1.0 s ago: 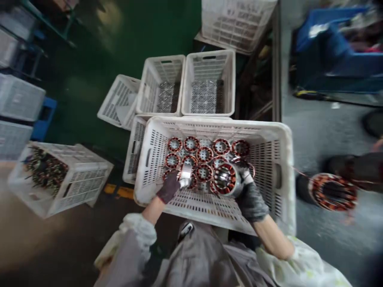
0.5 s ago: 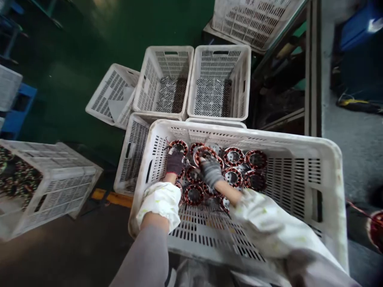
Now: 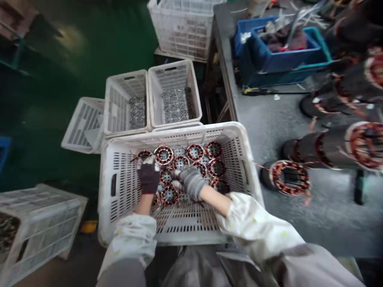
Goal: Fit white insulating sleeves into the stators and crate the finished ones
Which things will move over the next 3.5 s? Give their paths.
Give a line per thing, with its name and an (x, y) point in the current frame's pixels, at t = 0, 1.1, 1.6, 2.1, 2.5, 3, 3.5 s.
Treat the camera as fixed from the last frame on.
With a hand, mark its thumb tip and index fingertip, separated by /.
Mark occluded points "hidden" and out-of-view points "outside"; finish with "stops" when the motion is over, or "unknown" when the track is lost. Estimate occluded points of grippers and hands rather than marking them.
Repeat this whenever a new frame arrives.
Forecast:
copper-wound stator: (288, 177) (226, 186) (173, 185) (139, 184) (137, 180) stops
left hand: (152, 168)/(151, 164) (234, 190)/(229, 182) unknown

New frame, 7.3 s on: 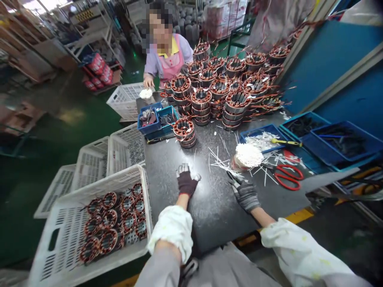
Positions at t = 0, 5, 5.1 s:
stack of copper-wound stators: (185, 132) (176, 171) (172, 167)
yellow-handled metal tool: (282, 142) (279, 180) (252, 191)
left hand: (198, 176)/(189, 165) (194, 172)/(186, 171) (188, 169)/(181, 167)
right hand: (234, 187)/(231, 183) (278, 189)/(271, 176) (254, 199)/(246, 189)

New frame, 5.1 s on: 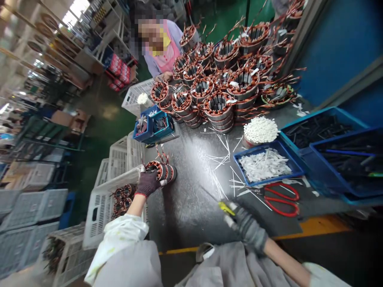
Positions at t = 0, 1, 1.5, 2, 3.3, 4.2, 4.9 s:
stack of copper-wound stators: (160, 173) (151, 167) stops
stack of copper-wound stators: (219, 111) (219, 111) (216, 121) (215, 119) hidden (194, 175) (195, 176)
yellow-handled metal tool: (224, 207) (228, 166) (219, 174) (204, 158) (252, 205) (240, 200) (218, 194)
left hand: (165, 181)/(161, 177) (225, 115)/(221, 103) (222, 126)/(216, 114) (219, 129)/(214, 124) unknown
right hand: (226, 215)/(222, 202) (225, 171)/(230, 162) (217, 177)/(220, 167) (201, 163)/(198, 158) (254, 213)/(248, 199) (253, 209)/(234, 199) (223, 201)/(212, 189)

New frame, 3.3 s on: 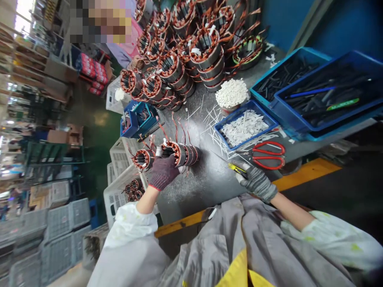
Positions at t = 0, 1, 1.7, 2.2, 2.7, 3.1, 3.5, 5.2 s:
yellow-handled metal tool: (233, 167) (216, 164) (200, 164) (220, 162) (217, 162) (224, 169) (218, 164) (211, 165)
right hand: (236, 173)/(230, 162) (226, 168)/(212, 165) (204, 169)/(195, 162) (230, 165)/(216, 160) (216, 165)/(208, 159) (228, 173)/(222, 166) (225, 169)/(215, 162) (212, 167)/(210, 163)

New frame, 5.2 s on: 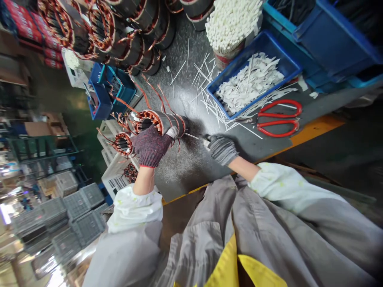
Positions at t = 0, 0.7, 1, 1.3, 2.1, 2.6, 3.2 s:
stack of copper-wound stators: (158, 127) (119, 120) (107, 120) stops
stack of copper-wound stators: (197, 10) (197, 10) (197, 10) outside (150, 73) (161, 126) (162, 123)
yellow-handled metal tool: (205, 141) (169, 133) (199, 127) (200, 126) (202, 122) (202, 126) (212, 136)
left hand: (174, 129)/(162, 129) (135, 119)/(127, 127) (118, 65)/(109, 81) outside (157, 54)/(153, 61) (145, 129)/(152, 125) (153, 129)/(160, 133)
right hand: (206, 144)/(204, 139) (168, 137)/(170, 132) (202, 131)/(198, 121) (201, 131)/(197, 120) (202, 126)/(199, 116) (203, 130)/(200, 120) (217, 143)/(206, 133)

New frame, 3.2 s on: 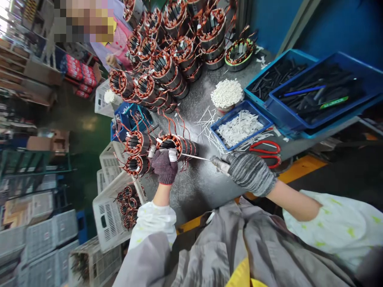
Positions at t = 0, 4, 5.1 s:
left hand: (171, 152)/(174, 156) (181, 150)/(175, 154) (181, 145)/(179, 149)
right hand: (220, 167)/(211, 159) (221, 170)/(219, 161) (216, 169)/(213, 161)

